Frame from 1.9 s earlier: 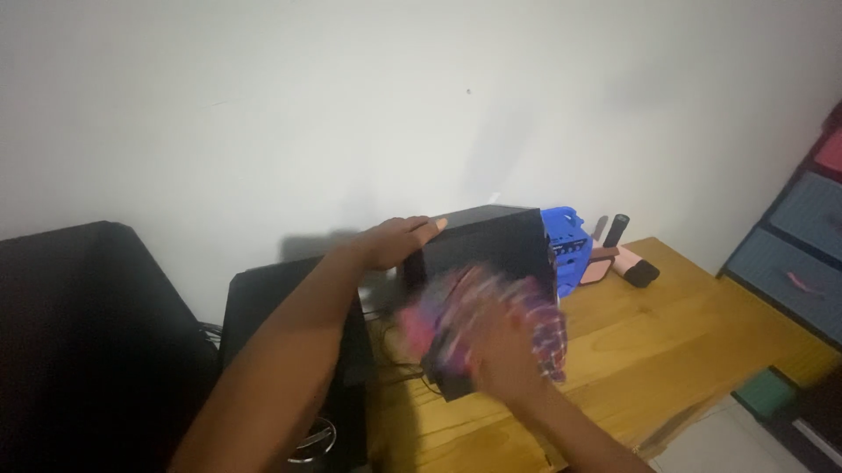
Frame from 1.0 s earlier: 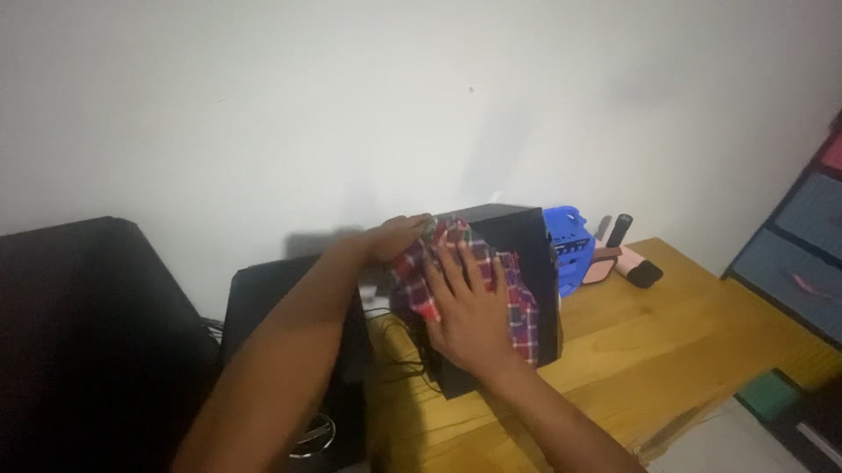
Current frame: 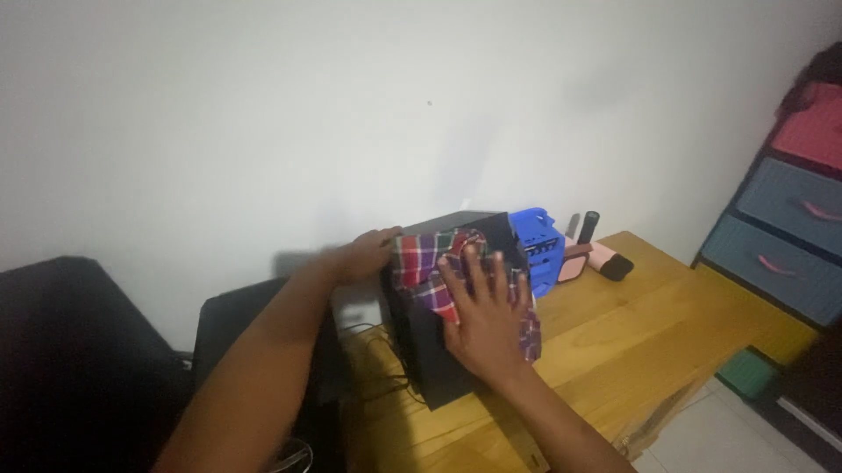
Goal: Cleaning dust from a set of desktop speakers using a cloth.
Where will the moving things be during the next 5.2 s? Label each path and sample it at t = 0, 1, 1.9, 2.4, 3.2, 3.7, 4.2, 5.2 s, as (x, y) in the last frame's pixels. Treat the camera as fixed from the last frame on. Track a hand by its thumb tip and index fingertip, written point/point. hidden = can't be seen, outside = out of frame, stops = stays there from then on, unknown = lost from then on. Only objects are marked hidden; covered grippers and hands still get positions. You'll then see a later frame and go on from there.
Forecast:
red and purple plaid cloth: (460, 279) (505, 258) (516, 265) (516, 259) (513, 257) (513, 261) (472, 280) (418, 281)
left hand: (411, 245)/(408, 243) (422, 236)/(402, 234) (426, 241)/(409, 239) (426, 241)/(412, 239) (426, 241)/(413, 240) (435, 264)/(419, 243) (419, 289)/(417, 249) (396, 304)/(407, 233)
right hand: (459, 305)/(460, 251) (504, 299)/(518, 248) (513, 284)/(530, 227) (517, 280)/(525, 221) (512, 263)/(514, 211) (502, 257)/(507, 212) (465, 260)/(465, 220) (436, 316)/(403, 258)

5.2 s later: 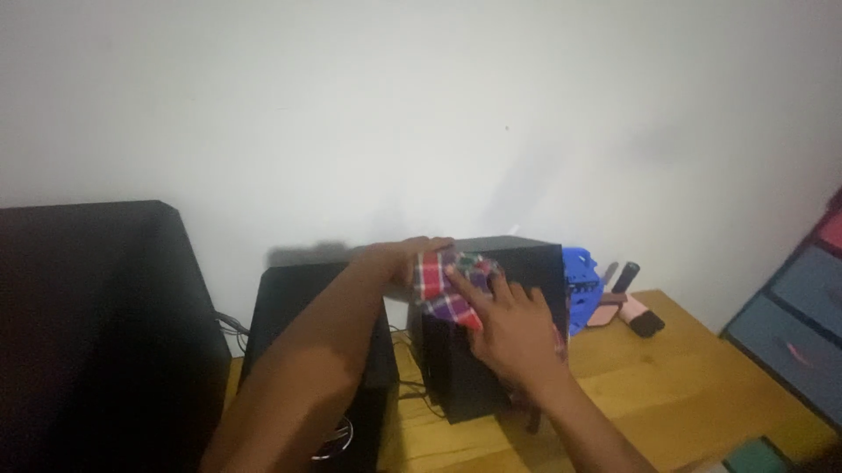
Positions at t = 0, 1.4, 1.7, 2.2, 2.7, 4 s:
red and purple plaid cloth: (460, 292) (444, 331) (448, 291) (448, 322) (475, 363) (534, 276)
left hand: (430, 311)/(449, 243) (418, 286)/(445, 240) (433, 264)/(445, 252) (466, 280)/(439, 246) (470, 269)/(441, 244) (465, 266)/(445, 249)
right hand: (472, 330)/(450, 267) (452, 366)/(437, 295) (460, 337)/(436, 269) (459, 362)/(444, 307) (487, 392)/(473, 349) (527, 291)/(540, 244)

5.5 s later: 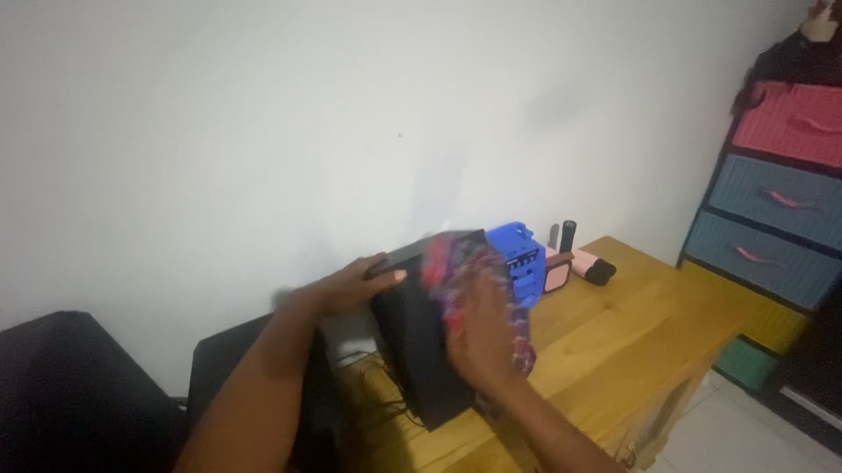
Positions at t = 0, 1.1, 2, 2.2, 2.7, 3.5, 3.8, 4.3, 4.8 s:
red and purple plaid cloth: (471, 289) (444, 290) (416, 302) (460, 280) (473, 276) (483, 300) (498, 324) (501, 317) (479, 274)
left hand: (400, 277)/(380, 261) (377, 254)/(371, 250) (386, 259)/(390, 266) (385, 253)/(387, 260) (380, 250)/(381, 261) (386, 260)/(379, 259) (400, 278)/(372, 261) (405, 283)/(376, 261) (403, 286)/(380, 268)
right hand: (453, 321)/(467, 276) (414, 316)/(424, 270) (407, 327)/(403, 281) (440, 305)/(451, 263) (453, 292)/(471, 256) (472, 331)/(486, 287) (489, 360)/(500, 310) (496, 358)/(508, 308) (478, 295)/(489, 249)

